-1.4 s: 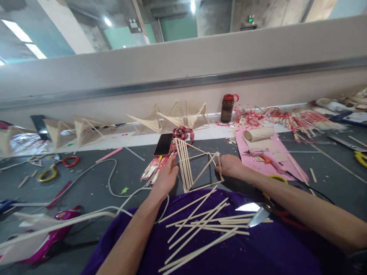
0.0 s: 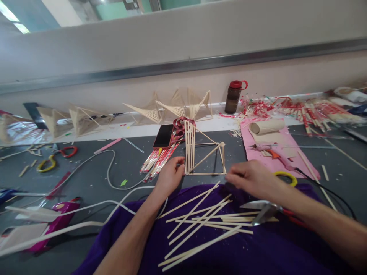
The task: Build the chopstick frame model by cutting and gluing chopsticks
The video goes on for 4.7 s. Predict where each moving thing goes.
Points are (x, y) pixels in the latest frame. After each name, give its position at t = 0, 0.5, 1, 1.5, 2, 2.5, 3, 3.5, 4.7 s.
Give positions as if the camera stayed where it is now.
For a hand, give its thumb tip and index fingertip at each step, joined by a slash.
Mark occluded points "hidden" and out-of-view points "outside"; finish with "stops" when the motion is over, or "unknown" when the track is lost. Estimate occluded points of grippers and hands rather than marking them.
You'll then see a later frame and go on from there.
chopstick frame model: (202, 154) (203, 153) (203, 154) (204, 153) (202, 153) (202, 153) (202, 151) (203, 152) (209, 151)
left hand: (184, 166)/(185, 160) (182, 167)/(187, 161) (183, 168)/(188, 163) (183, 168)/(188, 163) (177, 161)/(179, 152) (184, 161)/(181, 153) (187, 161)/(185, 155) (189, 157)/(186, 151) (190, 120)/(190, 112)
right hand: (228, 173)/(232, 182) (193, 178)/(192, 172) (192, 176)/(190, 178) (192, 182)/(194, 184) (226, 199)/(231, 198) (234, 163)/(226, 157) (229, 171)/(225, 169) (227, 177)/(222, 177) (230, 176)/(226, 176)

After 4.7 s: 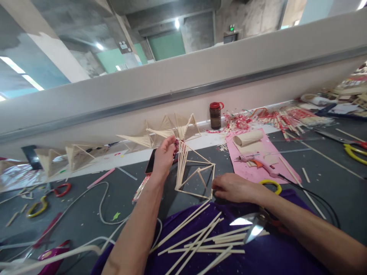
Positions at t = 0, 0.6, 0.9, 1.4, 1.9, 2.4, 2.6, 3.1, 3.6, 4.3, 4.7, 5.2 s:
chopstick frame model: (194, 173) (195, 171) (196, 171) (196, 172) (198, 171) (201, 171) (202, 172) (204, 172) (204, 172) (194, 172) stops
left hand: (175, 145)/(175, 137) (178, 146)/(183, 137) (179, 147)/(184, 137) (175, 149)/(175, 139) (192, 174)/(194, 166) (200, 173)/(202, 168) (200, 173)/(201, 168) (198, 173)/(200, 168) (205, 166)/(206, 162) (178, 178)/(180, 171) (184, 184)/(180, 174) (184, 183)/(180, 174)
right hand: (219, 193)/(216, 194) (220, 192)/(217, 192) (219, 191)/(217, 192) (219, 191)/(217, 191) (219, 189)/(217, 190) (219, 188)/(218, 190) (220, 187)/(219, 188) (225, 172)/(224, 174) (226, 182)/(225, 184) (217, 189)/(218, 191) stops

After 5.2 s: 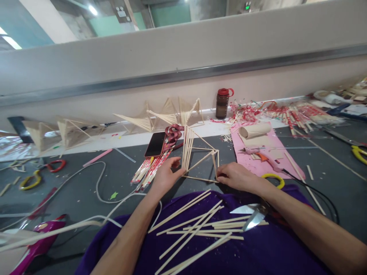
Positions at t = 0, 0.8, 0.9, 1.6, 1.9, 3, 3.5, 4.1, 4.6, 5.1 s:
chopstick frame model: (199, 158) (192, 162) (193, 162) (195, 160) (193, 161) (201, 161) (197, 160) (201, 156) (198, 152) (191, 154)
left hand: (185, 169)/(181, 160) (182, 164)/(181, 159) (182, 164)/(182, 160) (187, 165)/(188, 162) (186, 167)/(187, 165) (187, 154)/(190, 151) (185, 154)/(187, 152) (181, 155)/(181, 149) (182, 149)/(179, 142) (178, 146)/(174, 142)
right hand: (219, 179)/(219, 182) (218, 178)/(218, 182) (219, 177)/(219, 181) (222, 173)/(221, 176) (221, 173)/(219, 175) (232, 166)/(230, 170) (229, 164)/(228, 167) (228, 168)/(226, 171) (224, 171)/(221, 174) (219, 176)/(219, 181)

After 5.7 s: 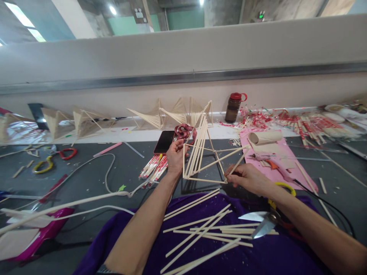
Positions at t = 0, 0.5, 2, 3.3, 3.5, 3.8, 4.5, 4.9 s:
chopstick frame model: (208, 153) (210, 158) (207, 163) (206, 163) (206, 163) (206, 160) stops

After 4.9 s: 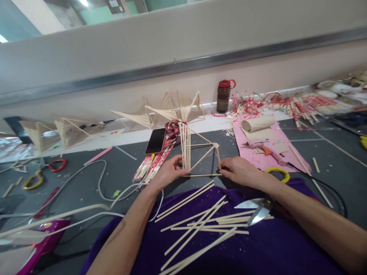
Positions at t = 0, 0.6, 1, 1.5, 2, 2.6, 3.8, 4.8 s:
left hand: (190, 172)/(190, 161) (189, 171)/(189, 166) (188, 171)/(188, 168) (190, 174)/(191, 167) (189, 174)/(188, 169) (187, 170)/(187, 167) (179, 160)/(177, 159) (182, 161)/(187, 152)
right hand: (222, 170)/(221, 172) (223, 170)/(222, 173) (223, 170)/(222, 173) (223, 170)/(222, 174) (223, 171)/(223, 174) (221, 172)/(220, 175) (228, 163)/(225, 168) (231, 164)/(228, 169)

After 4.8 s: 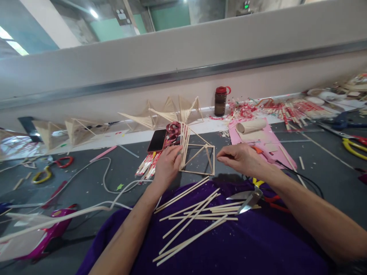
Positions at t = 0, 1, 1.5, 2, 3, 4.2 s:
single wooden chopstick: (182, 193) (182, 193) (182, 193) (183, 194) (184, 195) (190, 170)
left hand: (180, 156)/(184, 149) (197, 177)/(201, 180) (232, 134)/(227, 105) (221, 142)/(255, 138) (177, 201)/(178, 202) (196, 182)/(198, 181)
right hand: (221, 158)/(219, 162) (260, 118)/(252, 118) (249, 128)/(241, 138) (213, 153)/(207, 134) (235, 178)/(228, 171) (204, 206)/(201, 210)

